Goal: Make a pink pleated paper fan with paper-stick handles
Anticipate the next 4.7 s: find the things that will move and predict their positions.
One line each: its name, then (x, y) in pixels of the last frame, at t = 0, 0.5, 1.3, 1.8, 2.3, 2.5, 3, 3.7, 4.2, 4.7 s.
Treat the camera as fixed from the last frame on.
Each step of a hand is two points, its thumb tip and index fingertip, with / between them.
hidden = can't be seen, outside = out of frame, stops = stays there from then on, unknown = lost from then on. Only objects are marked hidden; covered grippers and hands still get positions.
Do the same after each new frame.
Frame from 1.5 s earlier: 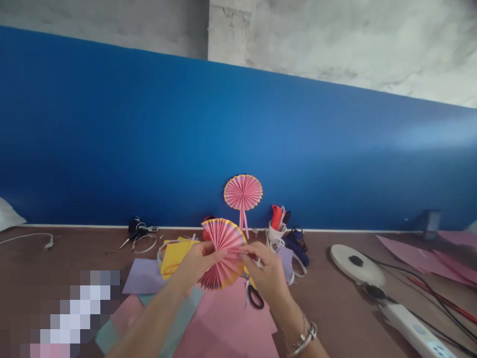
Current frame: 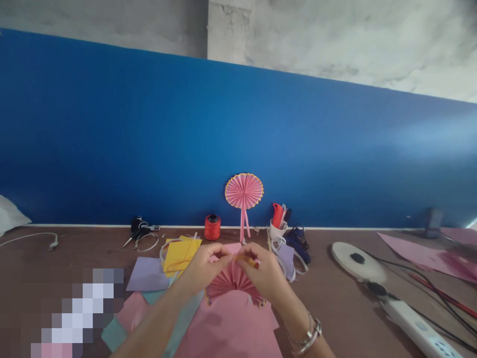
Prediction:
pink pleated paper rosette with yellow edge: (234, 275) (233, 275) (233, 275) (234, 276) (234, 277) (235, 277) (237, 248) (229, 252) (226, 255) (227, 262)
left hand: (233, 255)/(232, 263) (227, 246)/(223, 254) (233, 253)/(232, 260) (237, 257)/(235, 259) (235, 254)/(235, 259) (237, 256)/(236, 259) (212, 234)/(196, 220) (228, 244)/(224, 248) (227, 247)/(223, 248) (231, 254)/(226, 252)
right hand: (240, 259)/(238, 259) (247, 259)/(244, 260) (240, 258)/(240, 258) (240, 257)/(239, 254) (240, 257)/(239, 255) (241, 257)/(238, 253) (253, 242)/(255, 246) (247, 254)/(243, 252) (251, 252)/(242, 253) (245, 257)/(238, 259)

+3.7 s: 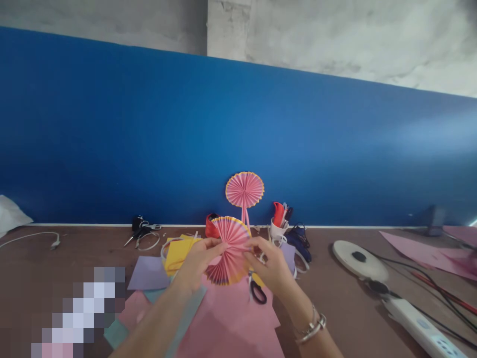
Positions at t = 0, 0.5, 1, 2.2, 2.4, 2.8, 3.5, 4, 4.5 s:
pink pleated paper rosette with yellow edge: (230, 251) (227, 254) (228, 260) (226, 263) (228, 262) (217, 242) (223, 243) stops
left hand: (228, 243)/(225, 247) (228, 246)/(224, 246) (231, 252)/(227, 250) (233, 255)/(229, 253) (234, 255)/(229, 251) (212, 234)/(213, 235) (219, 235)/(219, 237) (220, 234)/(222, 239) (223, 236)/(219, 236)
right hand: (248, 253)/(244, 251) (251, 251)/(243, 251) (246, 255)/(239, 258) (239, 259)/(232, 263) (239, 260)/(232, 263) (251, 247)/(246, 238) (243, 249)/(246, 231) (242, 251)/(233, 248) (248, 248)/(242, 248)

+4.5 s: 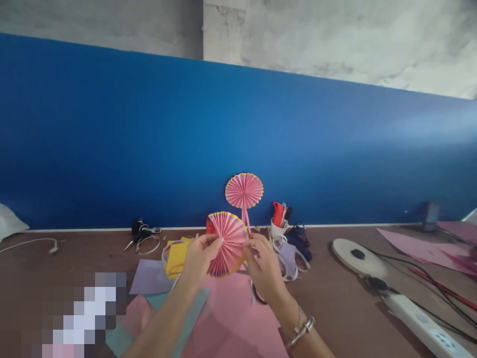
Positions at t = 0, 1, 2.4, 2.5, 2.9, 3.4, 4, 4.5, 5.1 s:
pink pleated paper rosette with yellow edge: (227, 243) (229, 246) (229, 248) (228, 245) (231, 247) (233, 260) (229, 259) (237, 271) (236, 259)
left hand: (224, 237)/(220, 237) (226, 240)/(222, 240) (228, 242)/(223, 242) (225, 239)/(221, 240) (228, 240)/(224, 243) (238, 249)/(235, 240) (235, 247)/(233, 241) (238, 249)/(235, 247) (224, 238)/(218, 245)
right hand: (249, 248)/(243, 248) (251, 249)/(244, 252) (252, 248)/(247, 247) (252, 246)/(250, 231) (245, 245)/(245, 238) (246, 245)/(241, 246) (241, 252)/(240, 239) (242, 255)/(240, 243) (253, 242)/(248, 237)

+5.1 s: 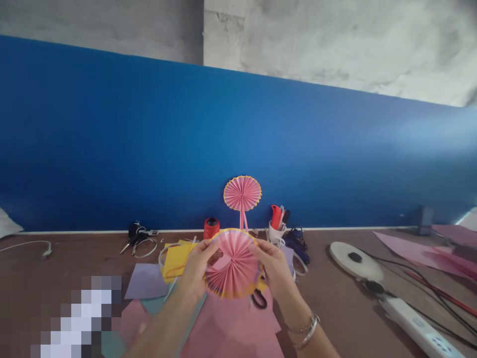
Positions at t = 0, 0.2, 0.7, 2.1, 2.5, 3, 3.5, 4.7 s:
pink pleated paper rosette with yellow edge: (233, 263) (235, 257) (243, 255) (241, 246) (240, 246) (244, 244) (241, 243) (236, 237)
left hand: (221, 241)/(215, 248) (218, 244)/(211, 248) (222, 247)/(215, 253) (224, 251)/(218, 245) (225, 254)/(217, 252) (230, 257)/(227, 254) (229, 259)/(225, 255) (223, 252)/(217, 252)
right hand: (251, 245)/(245, 240) (253, 244)/(250, 242) (261, 240)/(258, 239) (254, 246)/(253, 241) (255, 248)/(256, 242) (260, 241)/(260, 233) (254, 251)/(255, 234) (270, 235)/(262, 235)

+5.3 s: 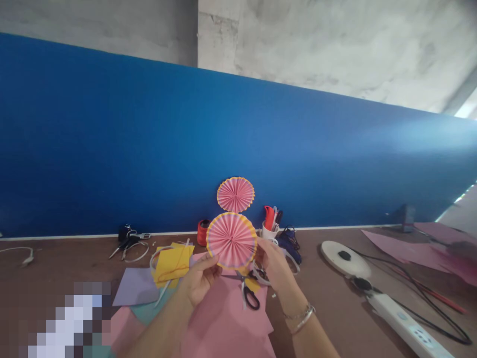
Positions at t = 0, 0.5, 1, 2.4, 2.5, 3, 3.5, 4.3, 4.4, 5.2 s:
pink pleated paper rosette with yellow edge: (232, 241) (226, 237) (226, 240) (230, 252) (228, 249) (226, 255) (224, 245) (223, 272) (223, 267) (226, 246)
left hand: (221, 258)/(214, 259) (222, 259)/(223, 257) (225, 260)/(223, 250) (224, 266)/(227, 252) (226, 263)/(227, 251) (212, 250)/(214, 248) (216, 252)/(212, 249) (219, 250)/(215, 254) (214, 245)/(210, 250) (202, 237)/(209, 232)
right hand: (256, 240)/(253, 246) (241, 245)/(236, 248) (242, 249)/(243, 250) (240, 264)/(238, 255) (239, 264)/(238, 253) (242, 261)/(242, 248) (244, 247)/(243, 250) (231, 257)/(231, 255) (234, 254)/(236, 257) (241, 247)/(239, 250)

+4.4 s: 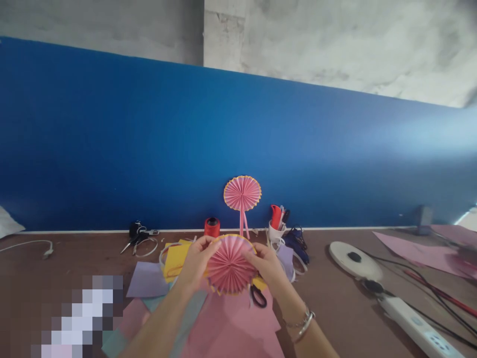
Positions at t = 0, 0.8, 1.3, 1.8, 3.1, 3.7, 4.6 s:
pink pleated paper rosette with yellow edge: (231, 265) (233, 244) (228, 235) (229, 237) (244, 245) (243, 264) (238, 263)
left hand: (221, 242)/(218, 248) (210, 234)/(217, 229) (226, 246)/(228, 241) (220, 242)/(224, 241) (226, 248)/(225, 239) (228, 246)/(226, 251) (224, 245)/(221, 250)
right hand: (242, 252)/(243, 255) (248, 245)/(246, 248) (239, 250)/(237, 245) (236, 255)/(237, 256) (257, 241)/(255, 237) (259, 241)/(255, 233) (254, 244)/(252, 242)

